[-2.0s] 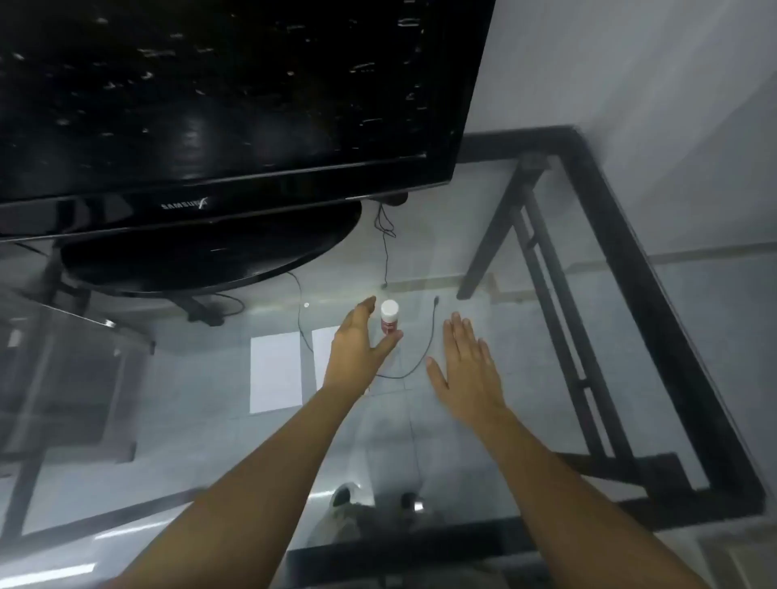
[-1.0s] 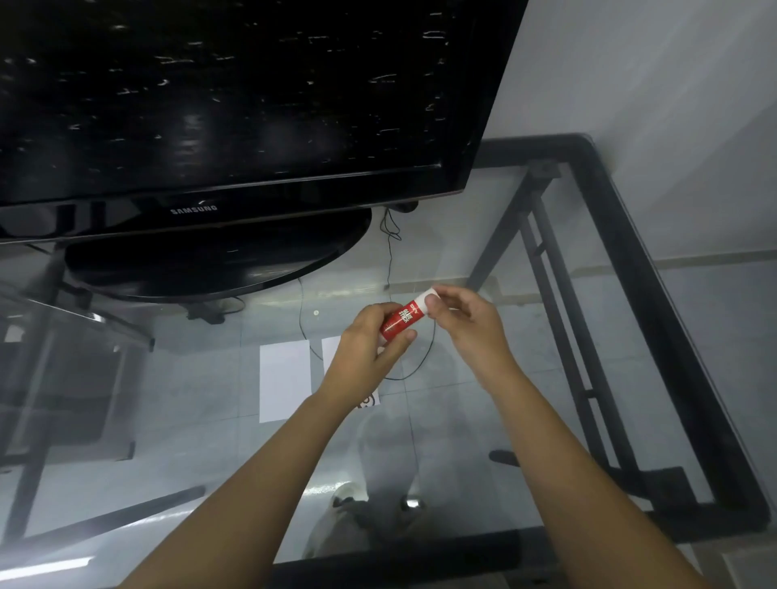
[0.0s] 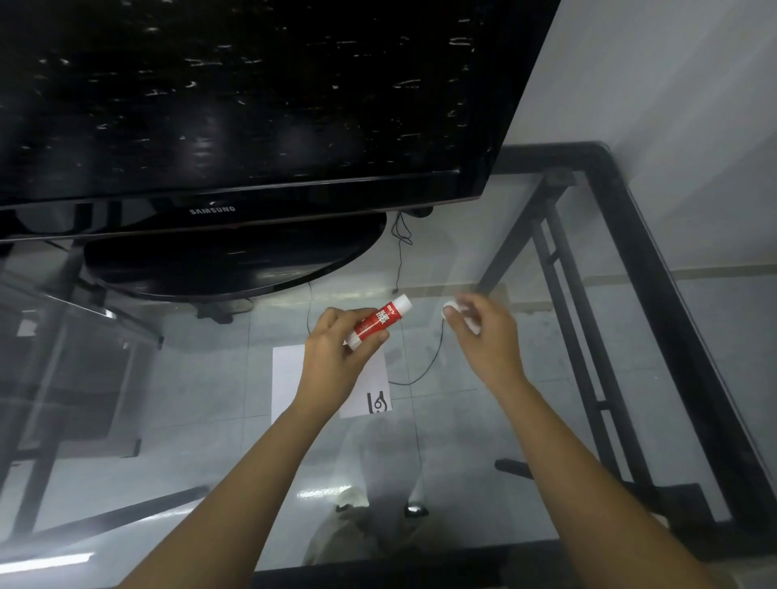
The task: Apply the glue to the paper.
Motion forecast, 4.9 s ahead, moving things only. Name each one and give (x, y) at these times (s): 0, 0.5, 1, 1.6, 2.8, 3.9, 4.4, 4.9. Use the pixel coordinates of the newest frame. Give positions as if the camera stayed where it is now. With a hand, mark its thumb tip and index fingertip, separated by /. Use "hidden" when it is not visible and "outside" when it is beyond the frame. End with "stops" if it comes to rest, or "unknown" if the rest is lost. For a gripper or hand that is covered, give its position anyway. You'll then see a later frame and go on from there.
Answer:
red glue stick: (378, 322) (402, 331) (407, 327) (395, 325) (399, 332) (328, 360) (330, 382) (339, 403)
white paper with black marking: (367, 383) (367, 383) (367, 383) (367, 383) (367, 383) (373, 405) stops
left hand: (384, 332)/(373, 308) (412, 341)/(392, 319) (393, 348)/(385, 344) (379, 352)/(367, 337) (371, 348)/(369, 342) (307, 376)/(307, 366) (306, 371)/(316, 378) (355, 417)/(348, 393)
right hand: (445, 309)/(451, 292) (419, 315)/(408, 324) (422, 311)/(406, 321) (410, 315)/(396, 322) (412, 321)/(402, 322) (396, 414)/(397, 369) (396, 416)/(395, 373) (395, 420)/(395, 373)

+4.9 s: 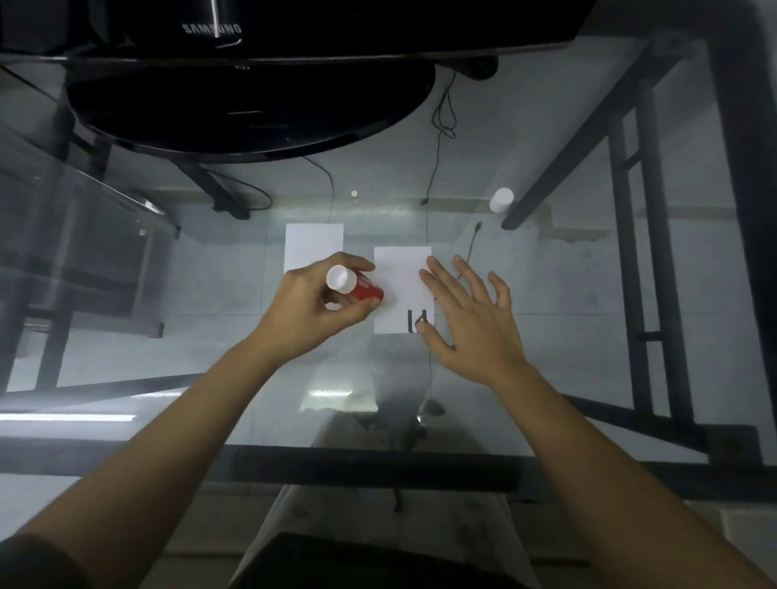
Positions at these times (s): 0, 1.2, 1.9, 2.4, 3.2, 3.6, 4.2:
red glue stick: (361, 288) (397, 307) (393, 250) (398, 248) (409, 269) (418, 265) (391, 250)
left hand: (378, 305)/(372, 278) (406, 325)/(406, 302) (404, 272)/(401, 249) (409, 264)/(405, 244) (420, 288)/(415, 266) (427, 284)/(421, 264) (410, 271)/(400, 250)
right hand: (421, 319)/(427, 269) (422, 317)/(429, 268) (418, 319)/(426, 269) (420, 319)/(431, 266) (418, 316)/(443, 255) (418, 316)/(443, 256) (420, 317)/(424, 280)

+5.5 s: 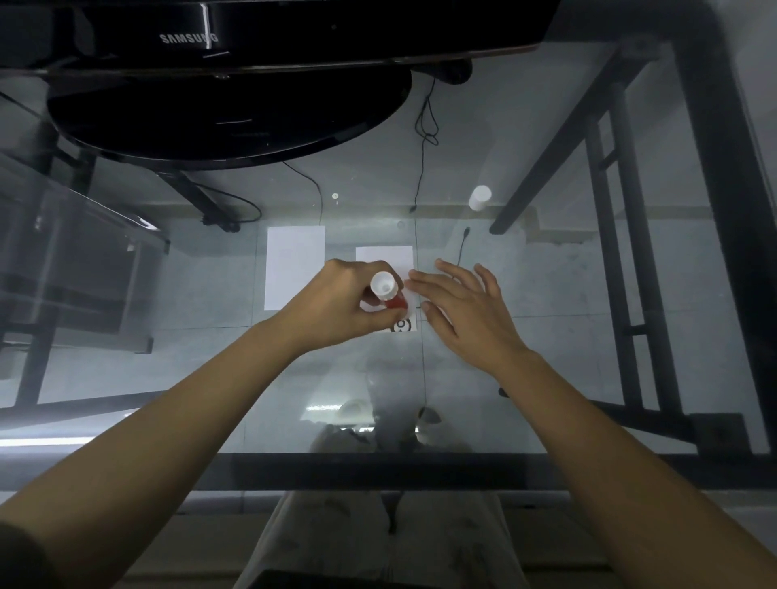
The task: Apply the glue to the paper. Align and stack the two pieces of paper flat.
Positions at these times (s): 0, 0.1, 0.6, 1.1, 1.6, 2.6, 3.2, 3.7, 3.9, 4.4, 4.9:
red glue stick: (392, 298) (395, 309) (333, 248) (406, 169) (442, 174) stops
white paper with black marking: (386, 277) (386, 277) (386, 277) (386, 277) (386, 277) (374, 288) (483, 256) (428, 250) (402, 247) (386, 286) (394, 277)
blank white paper: (294, 266) (294, 266) (294, 266) (294, 266) (294, 266) (306, 277) (385, 275) (389, 289) (389, 289) (389, 289) hidden
left hand: (406, 312)/(399, 290) (406, 327)/(403, 303) (317, 254)/(320, 251) (418, 194)/(407, 161) (442, 197)/(439, 159) (309, 312)/(305, 282) (379, 303)/(373, 272) (369, 234)/(381, 252) (383, 240)/(381, 264) (371, 254)/(369, 269) (376, 251)/(371, 258)
right hand: (427, 301)/(410, 281) (427, 301)/(409, 281) (412, 310)/(408, 280) (412, 311)/(412, 276) (412, 309)/(413, 275) (383, 313)/(426, 260) (480, 280)/(500, 258) (433, 288)/(440, 274) (404, 293)/(419, 265) (426, 247)/(423, 241) (423, 251)/(428, 241)

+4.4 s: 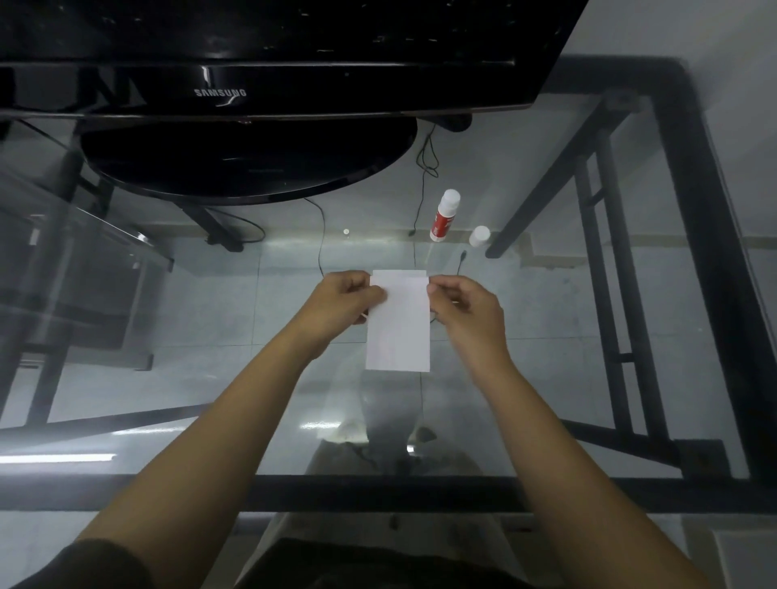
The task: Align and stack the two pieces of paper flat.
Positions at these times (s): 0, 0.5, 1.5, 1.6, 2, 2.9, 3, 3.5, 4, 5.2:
left hand: (381, 289)/(379, 302) (384, 285)/(380, 291) (377, 275)/(370, 283) (376, 276)/(370, 284) (376, 276)/(370, 284) (371, 319)/(388, 280) (369, 344)/(388, 301) (380, 302)/(374, 263) (387, 304)/(379, 265) (385, 308)/(379, 268)
right hand: (432, 284)/(429, 278) (427, 286)/(433, 277) (424, 279)/(428, 278) (424, 279)/(428, 278) (421, 279)/(428, 276) (412, 311)/(416, 269) (412, 311)/(417, 269) (412, 312)/(417, 269) (414, 310)/(419, 266) (402, 319)/(405, 276)

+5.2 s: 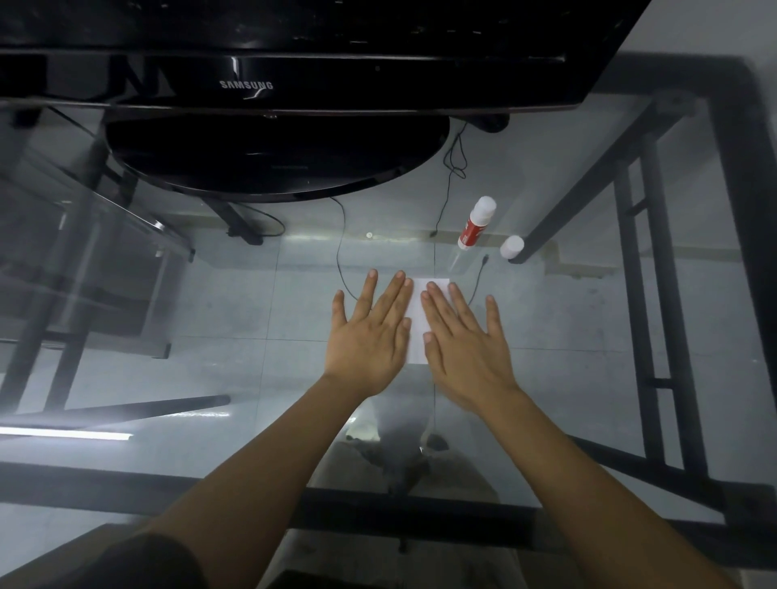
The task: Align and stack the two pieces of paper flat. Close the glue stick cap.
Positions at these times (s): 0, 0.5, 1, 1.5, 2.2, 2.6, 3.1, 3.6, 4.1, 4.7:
red glue stick: (476, 225) (476, 225) (476, 225) (476, 225) (476, 225) (476, 225) (476, 225) (476, 225) (474, 225) (452, 226)
left hand: (407, 319)/(402, 276) (407, 319)/(402, 275) (408, 318)/(402, 276) (402, 365)/(422, 322) (404, 305)/(419, 267) (408, 308)/(420, 269) (406, 336)/(397, 285) (408, 326)/(393, 274) (482, 246)/(463, 214) (439, 239)/(437, 239)
right hand: (424, 332)/(430, 286) (440, 315)/(448, 271) (446, 321)/(451, 277) (448, 330)/(450, 285) (446, 330)/(449, 284) (446, 330)/(450, 285) (445, 332)/(450, 285) (468, 319)/(482, 273) (491, 319)/(513, 279) (524, 245)/(513, 237)

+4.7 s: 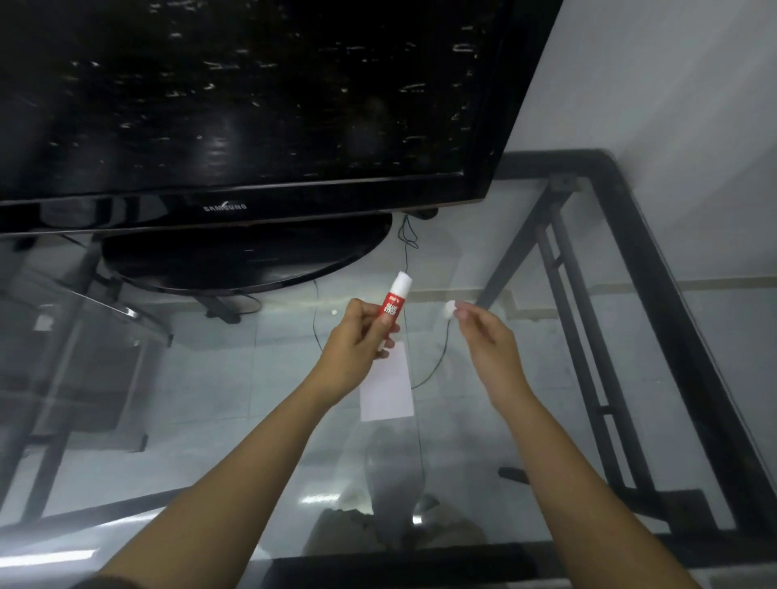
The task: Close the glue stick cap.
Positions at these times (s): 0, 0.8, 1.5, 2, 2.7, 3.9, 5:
red glue stick: (392, 304) (408, 298) (406, 305) (412, 286) (401, 280) (394, 281) (370, 273)
left hand: (384, 314)/(384, 314) (378, 305)/(386, 317) (370, 307)/(381, 319) (380, 297)/(386, 309) (365, 273)/(380, 325) (365, 277)/(383, 314) (358, 301)/(342, 284)
right hand: (451, 311)/(444, 305) (421, 285)/(416, 289) (423, 294)/(416, 289) (430, 279)/(422, 271) (419, 268)/(416, 264) (414, 267)/(406, 264) (446, 295)/(448, 276)

